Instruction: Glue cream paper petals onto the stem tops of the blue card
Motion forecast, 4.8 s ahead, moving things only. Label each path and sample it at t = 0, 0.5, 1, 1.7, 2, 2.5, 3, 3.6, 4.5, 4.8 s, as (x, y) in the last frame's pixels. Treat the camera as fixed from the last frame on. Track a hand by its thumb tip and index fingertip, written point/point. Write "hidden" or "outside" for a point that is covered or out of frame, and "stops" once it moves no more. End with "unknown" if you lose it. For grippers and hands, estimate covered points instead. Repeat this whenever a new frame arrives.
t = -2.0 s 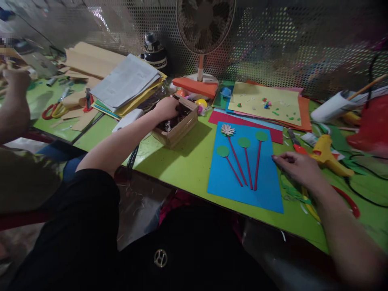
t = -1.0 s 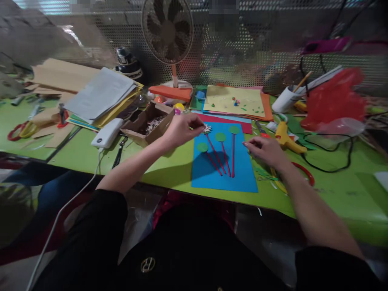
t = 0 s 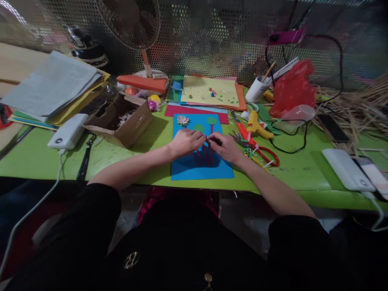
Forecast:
yellow hot glue gun: (254, 124) (254, 124) (254, 124) (254, 124) (254, 124) (254, 124) (254, 123) (269, 106) (229, 134) (229, 133)
cream paper petal: (207, 139) (206, 139) (207, 140) (207, 136) (211, 140) (208, 140) (197, 144) (194, 139) stops
left hand: (202, 138)/(200, 141) (202, 144)/(204, 134) (202, 143)/(204, 143) (207, 138)/(205, 140) (209, 144)/(208, 145) (208, 143)/(205, 147) (194, 147)/(195, 150) (189, 143)/(192, 142) stops
right hand: (208, 142)/(208, 143) (209, 142)/(209, 144) (209, 144)/(207, 144) (235, 125)/(233, 126) (210, 142)/(214, 146) (228, 130)/(227, 133) (255, 136)/(259, 122) (258, 115)/(258, 112) (225, 148)/(225, 147) (225, 148)/(226, 147)

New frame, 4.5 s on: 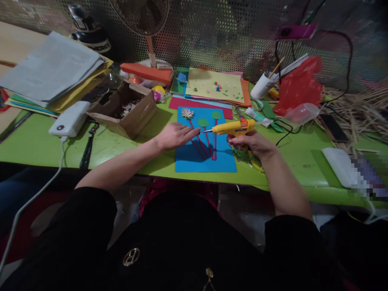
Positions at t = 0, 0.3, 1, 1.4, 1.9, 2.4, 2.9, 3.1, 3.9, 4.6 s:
yellow hot glue gun: (235, 127) (236, 127) (236, 127) (236, 128) (236, 128) (235, 128) (235, 127) (235, 127) (254, 122) (263, 119)
cream paper petal: (202, 131) (202, 131) (202, 132) (202, 133) (202, 133) (202, 133) (201, 133) (201, 133) (198, 128) (183, 105)
left hand: (194, 134)/(197, 133) (194, 134)/(198, 133) (193, 135)/(198, 134) (194, 136)/(198, 133) (194, 136)/(198, 134) (193, 136)/(198, 134) (193, 136)/(199, 134) (194, 136)/(197, 135) (197, 131)/(199, 131) (183, 110)/(183, 112)

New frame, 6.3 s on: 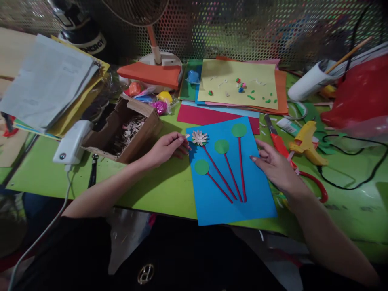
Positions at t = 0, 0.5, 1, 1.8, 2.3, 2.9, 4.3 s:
blue card with paper flowers: (229, 168) (230, 175) stops
cream paper petal: (187, 136) (187, 147) stops
left hand: (187, 138)/(185, 146) (183, 148)/(183, 154) (189, 149)/(187, 154) (193, 149)/(188, 153) (192, 150)/(188, 154) (188, 149)/(188, 155) (186, 147)/(188, 154)
right hand: (250, 156)/(251, 139) (249, 161)/(248, 146) (249, 161)/(248, 147) (249, 162)/(247, 147) stops

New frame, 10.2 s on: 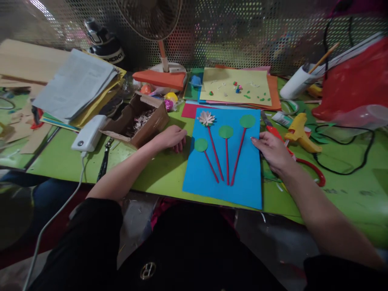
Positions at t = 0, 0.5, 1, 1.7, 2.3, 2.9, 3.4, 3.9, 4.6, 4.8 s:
blue card with paper flowers: (225, 154) (216, 155) (215, 158) stops
left hand: (186, 137)/(184, 144) (184, 136)/(178, 145) (138, 111)/(137, 113) unknown
right hand: (249, 139)/(253, 140) (245, 151)/(254, 158) (245, 150)/(255, 158) (245, 150)/(251, 156) (243, 152)/(249, 155) (244, 152)/(250, 156) (244, 152)/(249, 155) (224, 145)/(228, 146) (132, 115)/(142, 117) (140, 116)/(143, 117)

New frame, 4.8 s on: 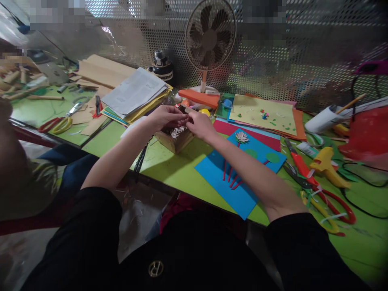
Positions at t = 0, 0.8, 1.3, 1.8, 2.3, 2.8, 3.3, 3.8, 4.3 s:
yellow hot glue gun: (325, 163) (325, 163) (325, 163) (325, 163) (325, 163) (325, 163) (325, 163) (327, 159) (343, 151)
cream paper petal: (187, 118) (192, 120) (192, 124) (202, 119) (211, 122) (220, 134) (239, 155) (237, 154) (237, 151)
left hand: (187, 116)/(183, 117) (174, 123)/(179, 121) (187, 124)/(190, 127) (195, 123)/(194, 123) (203, 121)/(203, 123) (215, 137)/(215, 131) (234, 156)/(236, 159) (235, 156)/(234, 156) (231, 153)/(233, 151)
right hand: (186, 121)/(186, 122) (189, 122)/(193, 121) (195, 130)/(194, 123) (202, 126)/(205, 122) (212, 129)/(216, 124) (223, 142)/(226, 135) (240, 157)/(237, 149) (327, 174)/(338, 165) (334, 162)/(346, 156)

